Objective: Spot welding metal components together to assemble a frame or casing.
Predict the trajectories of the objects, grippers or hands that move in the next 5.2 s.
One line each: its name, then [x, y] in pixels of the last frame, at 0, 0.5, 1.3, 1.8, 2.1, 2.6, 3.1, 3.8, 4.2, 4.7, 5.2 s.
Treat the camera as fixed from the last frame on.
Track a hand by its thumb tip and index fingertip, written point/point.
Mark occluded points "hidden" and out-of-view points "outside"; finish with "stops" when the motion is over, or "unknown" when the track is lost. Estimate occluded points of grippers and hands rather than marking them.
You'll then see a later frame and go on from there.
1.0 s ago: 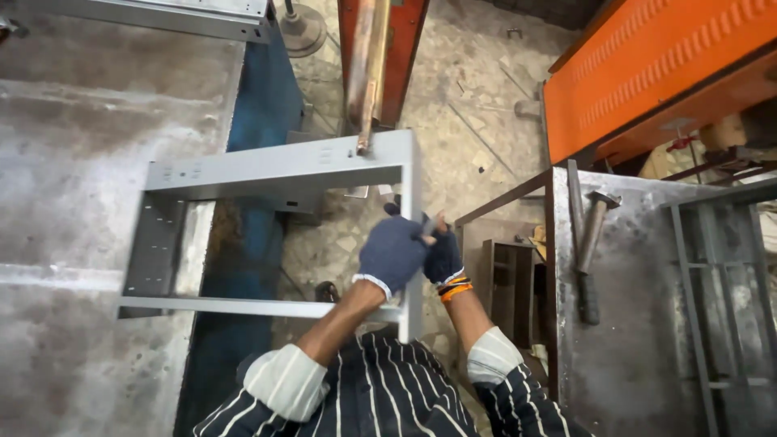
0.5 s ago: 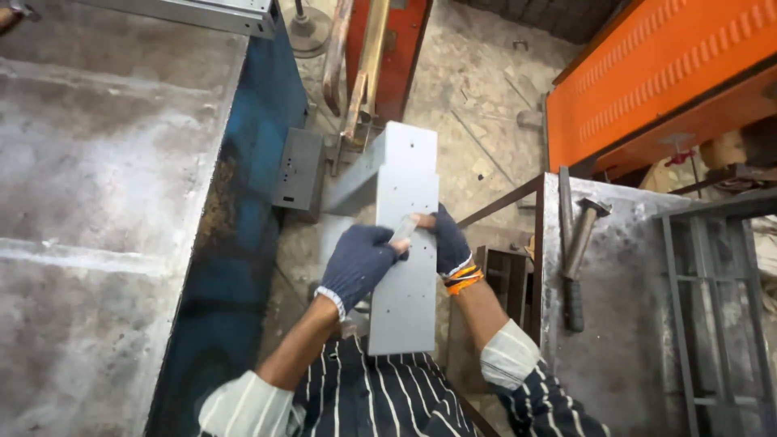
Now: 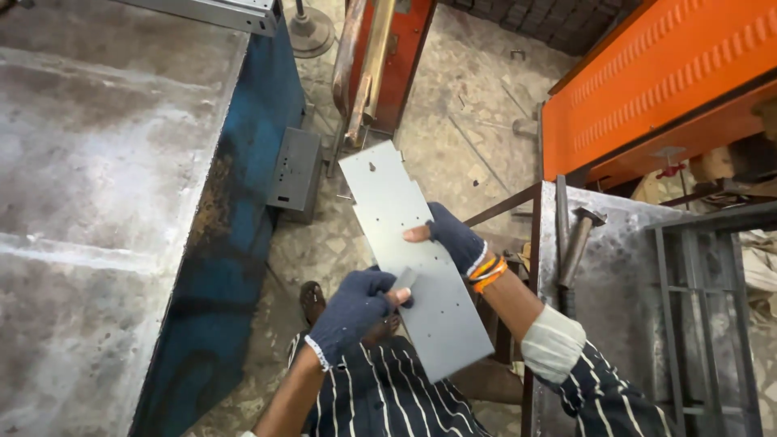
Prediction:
grey sheet-metal frame: [413, 259] [367, 218] [343, 185] [344, 183] [343, 184] [349, 184] [347, 185] [346, 187] [347, 188] [352, 192] [357, 192]
small grey metal bracket: [404, 282] [354, 248] [296, 151] [310, 111] [323, 107] [326, 110] [322, 105] [323, 104] [322, 102] hidden hidden
left hand: [407, 294]/[402, 308] [355, 259]/[356, 265] [293, 163]/[301, 163] [303, 107]/[306, 95] [316, 111]/[329, 91] [344, 120]/[337, 95] [340, 113]/[320, 62] [343, 117]/[333, 85] [344, 114]/[338, 96] [335, 104]/[342, 96] [331, 107]/[341, 99]
right hand: [409, 236]/[391, 221] [378, 178]/[367, 174] [336, 192]/[364, 112] [333, 190]/[369, 113] [334, 191]/[367, 113] [335, 190]/[369, 112] [336, 192]/[366, 114] stops

